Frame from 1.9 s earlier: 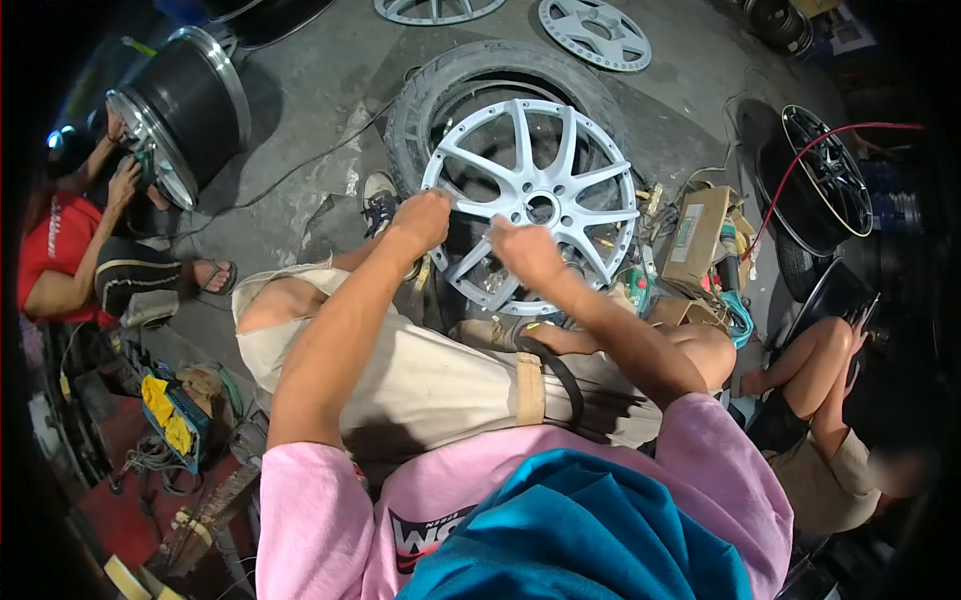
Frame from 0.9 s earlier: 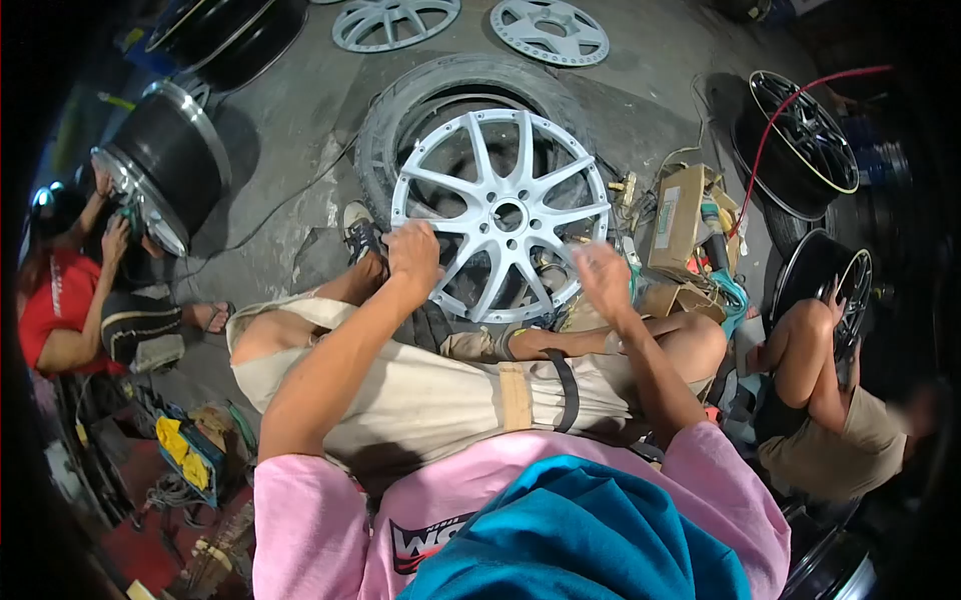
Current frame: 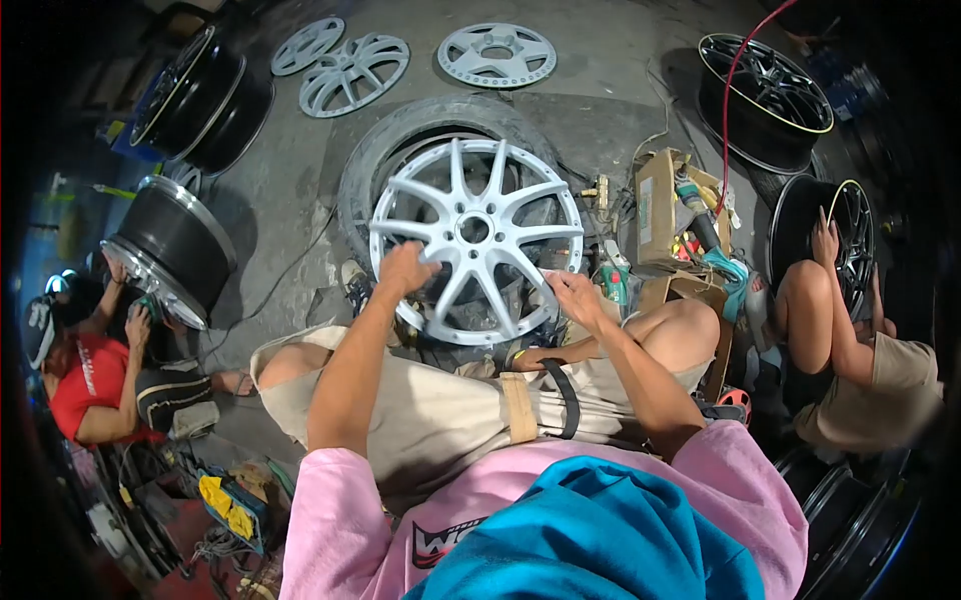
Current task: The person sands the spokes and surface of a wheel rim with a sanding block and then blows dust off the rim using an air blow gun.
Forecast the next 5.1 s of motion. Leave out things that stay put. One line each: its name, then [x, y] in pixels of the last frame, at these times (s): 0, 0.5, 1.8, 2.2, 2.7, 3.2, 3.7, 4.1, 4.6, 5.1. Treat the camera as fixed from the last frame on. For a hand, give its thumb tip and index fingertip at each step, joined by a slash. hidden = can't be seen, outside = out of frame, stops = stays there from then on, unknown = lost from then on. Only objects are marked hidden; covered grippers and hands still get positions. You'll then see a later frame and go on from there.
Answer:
light gray split-spoke wheel rim face: [475, 232] [460, 221] [457, 223] [458, 225] [456, 221] [457, 222] [461, 223] [456, 223] [451, 226] [442, 228]
small sanding block: [548, 276] [492, 245] [440, 258] [444, 269] [448, 312] [447, 267] [458, 254] [467, 256] [455, 236] [420, 252]
left hand: [438, 268]/[420, 250] [424, 235]/[405, 223] [429, 268]/[392, 218] [430, 268]/[395, 218] [430, 267]/[395, 217] [429, 268]/[394, 219] [432, 268]/[394, 219] [430, 264]/[393, 224] [408, 275]/[407, 281] [377, 252]/[376, 253]
right hand: [548, 274]/[544, 282] [492, 253]/[488, 244] [454, 280]/[439, 267] [451, 290]/[445, 275] [463, 327]/[468, 317] [449, 289]/[435, 269] [455, 251]/[456, 243] [466, 247]/[465, 250] [449, 241]/[452, 230] [419, 265]/[416, 254]

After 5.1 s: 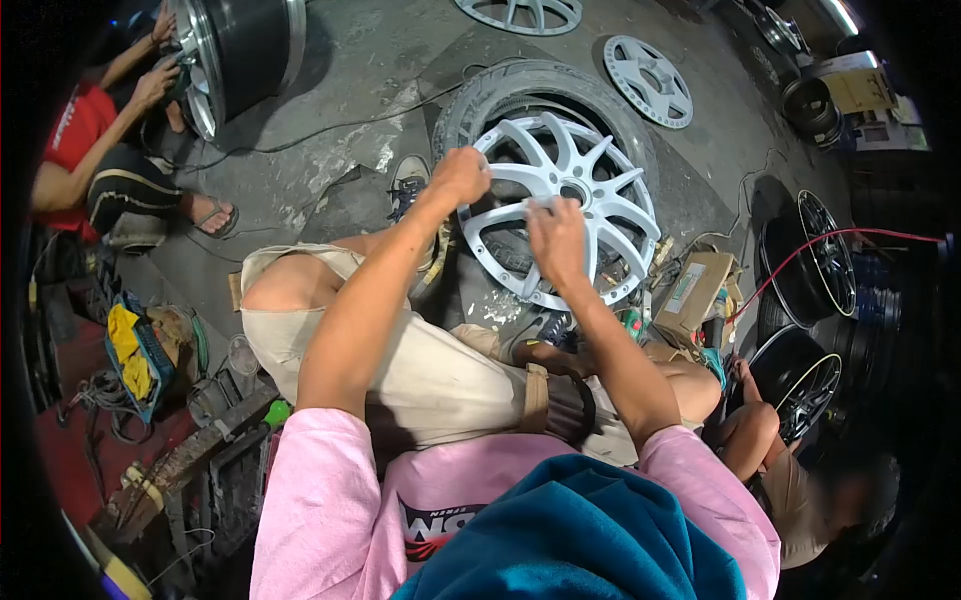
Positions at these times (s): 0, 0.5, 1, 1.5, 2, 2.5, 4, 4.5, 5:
small sanding block: [538, 207] [487, 217] [551, 203] [574, 193] [523, 124] [543, 156] [575, 160] [672, 269] [670, 279]
left hand: [488, 176]/[481, 175] [457, 193]/[451, 202] [471, 196]/[463, 195] [499, 220]/[493, 214] [537, 221]/[516, 207] [540, 224]/[512, 222] [540, 234]/[515, 232] [540, 217]/[523, 209] [506, 226]/[495, 212]
right hand: [529, 219]/[531, 206] [494, 234]/[487, 222] [542, 215]/[542, 203] [568, 199]/[566, 193] [519, 135]/[521, 129] [544, 168]/[536, 157] [574, 178]/[576, 172] [673, 266]/[669, 266] [674, 280]/[670, 276]

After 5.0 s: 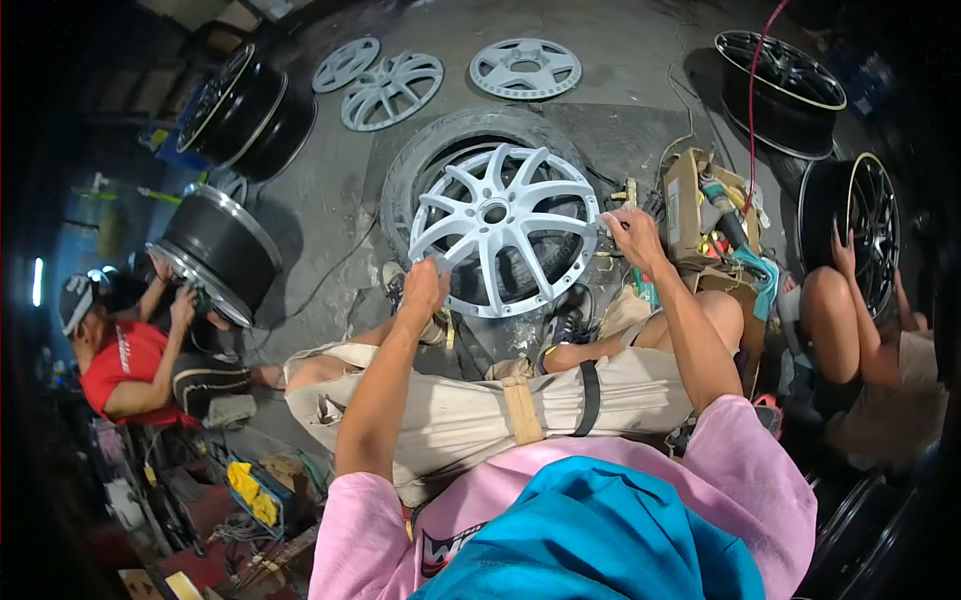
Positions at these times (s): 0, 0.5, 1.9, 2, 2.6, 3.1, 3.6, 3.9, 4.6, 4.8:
light gray split-spoke wheel rim face: [497, 220] [503, 220] [465, 166] [470, 163] [469, 162] [473, 172] [478, 204] [491, 237] [380, 275] [376, 277]
small sanding block: [607, 219] [624, 221] [536, 134] [465, 156] [562, 137] [591, 153] [594, 173] [602, 222] hidden hidden
left hand: [448, 274]/[436, 269] [542, 314]/[528, 305] [473, 176]/[444, 173] [465, 182]/[441, 176] [465, 181]/[443, 171] [481, 194]/[452, 192] [374, 226]/[384, 220] [396, 288]/[422, 289] [303, 290]/[318, 308] [304, 303]/[316, 318]
right hand: [608, 218]/[608, 217] [627, 218]/[627, 223] [522, 143]/[519, 130] [468, 169]/[462, 155] [556, 147]/[555, 135] [579, 151]/[577, 150] [591, 170]/[598, 180] [602, 215]/[604, 228] [510, 298]/[506, 310] [501, 317]/[499, 328]

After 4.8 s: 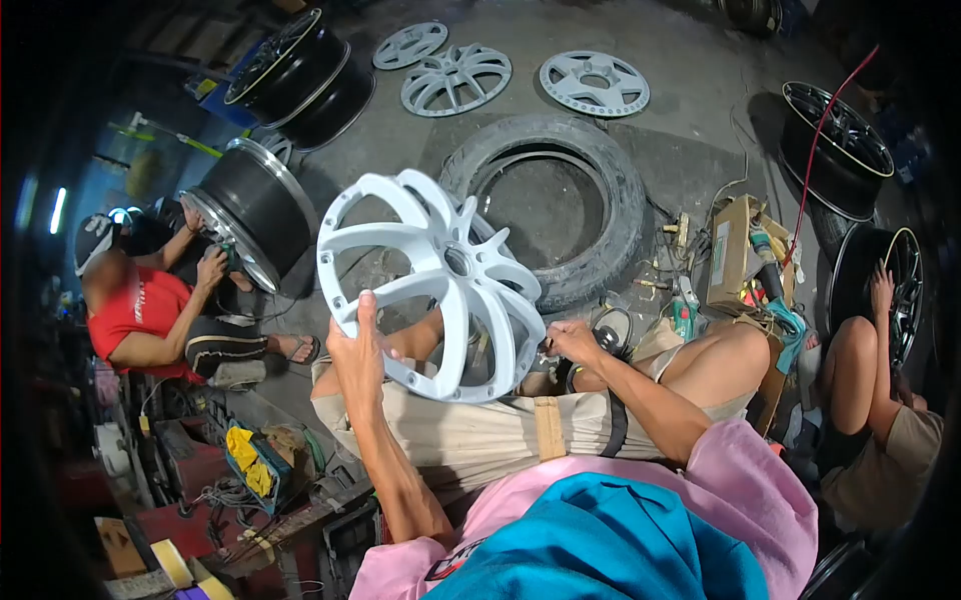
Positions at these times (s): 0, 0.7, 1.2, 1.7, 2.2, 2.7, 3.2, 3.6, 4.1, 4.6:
light gray split-spoke wheel rim face: [443, 274] [494, 249] [477, 245] [457, 263] [451, 257] [451, 265] [443, 257] [453, 266] [474, 259] [501, 256]
small sanding block: hidden [531, 107] [522, 109] [395, 213] [455, 129] [466, 120] [475, 112] [435, 143] [562, 204] [579, 194]
left hand: [363, 289]/[369, 305] [463, 257]/[431, 257] [470, 258]/[431, 256] [441, 265]/[402, 267] [427, 279]/[389, 282] [348, 286]/[365, 302] [352, 241]/[384, 266] [356, 248]/[389, 283] [390, 238]/[402, 271] [443, 371]/[431, 333]
right hand: [545, 331]/[540, 341] [534, 128]/[520, 110] [524, 126]/[512, 122] [411, 227]/[397, 218] [456, 148]/[444, 142] [558, 187]/[552, 194] [471, 122]/[463, 120] [441, 163]/[439, 157] [562, 196]/[551, 202] [566, 182]/[547, 195]

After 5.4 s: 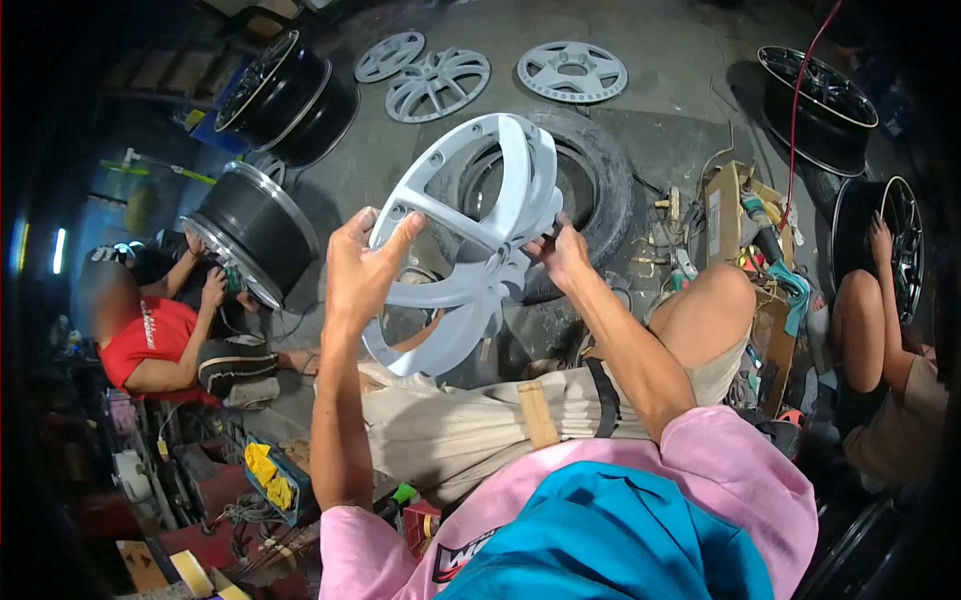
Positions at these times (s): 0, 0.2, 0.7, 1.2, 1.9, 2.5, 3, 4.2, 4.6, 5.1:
light gray split-spoke wheel rim face: [475, 249] [457, 239] [446, 236] [446, 235] [446, 231] [443, 237] [440, 227] [430, 243] [431, 232] [439, 234]
small sanding block: [562, 222] [570, 206] [391, 159] [393, 156] [533, 116] [486, 121] [501, 174] [374, 160] [428, 357] [434, 326]
left hand: [424, 222]/[408, 241] [397, 213]/[387, 229] [404, 187]/[394, 204] [412, 185]/[399, 193] [396, 194]/[385, 202] [399, 186]/[388, 197] [401, 162]/[400, 186] [324, 169]/[417, 161] [344, 150]/[425, 161] [386, 152]/[421, 163]
right hand: [559, 211]/[535, 214] [571, 195]/[565, 212] [401, 168]/[398, 162] [405, 173]/[393, 163] [529, 111]/[525, 115] [496, 137]/[484, 127] [500, 184]/[493, 172] [391, 174]/[372, 164] [455, 378]/[433, 371] [449, 348]/[436, 337]

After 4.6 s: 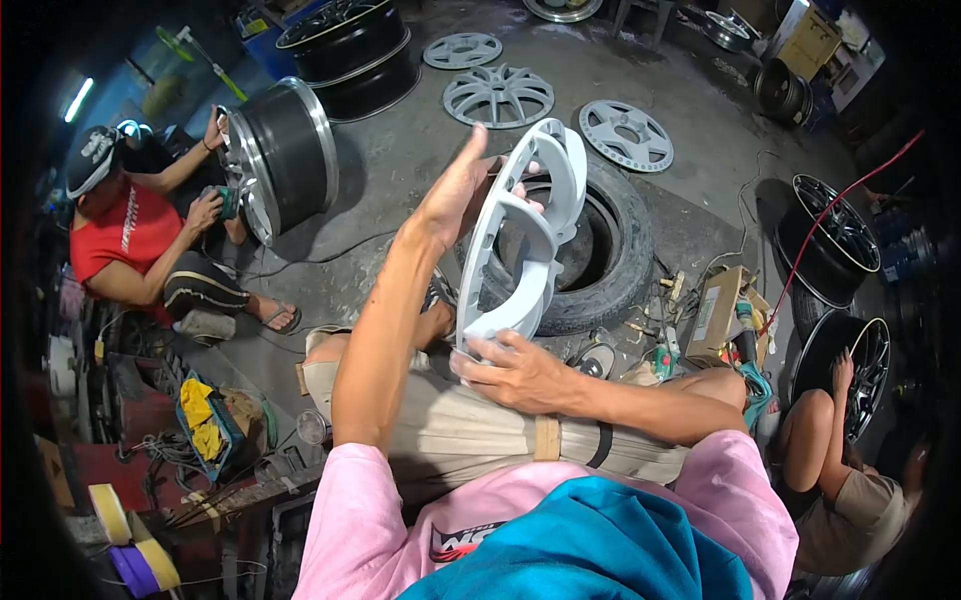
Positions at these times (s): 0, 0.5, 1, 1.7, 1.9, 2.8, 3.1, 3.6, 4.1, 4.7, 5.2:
light gray split-spoke wheel rim face: [521, 240] [527, 245] [521, 249] [520, 263] [516, 257] [508, 249] stops
small sanding block: [463, 357] [492, 329] [545, 271] [552, 288] [550, 287] [531, 295] [527, 290] [520, 295] [519, 290] [522, 283] [528, 319]
left hand: [478, 125]/[536, 173] [519, 149]/[531, 173] [506, 150]/[513, 173] [507, 209]/[507, 215] [472, 337]/[468, 324] [510, 177]/[471, 170] [516, 175]/[484, 167] [506, 177]/[471, 167] [504, 186]/[472, 175] [512, 182]/[480, 173] [512, 186]/[479, 176]
right hand: [483, 385]/[464, 371] [500, 355]/[490, 341] [539, 293]/[531, 282] [552, 282]/[544, 302] [548, 282]/[547, 303] [530, 329]/[531, 332] [522, 322]/[531, 327] [523, 302]/[516, 292] [520, 304]/[516, 293] [532, 303]/[525, 296] [542, 316]/[534, 315]

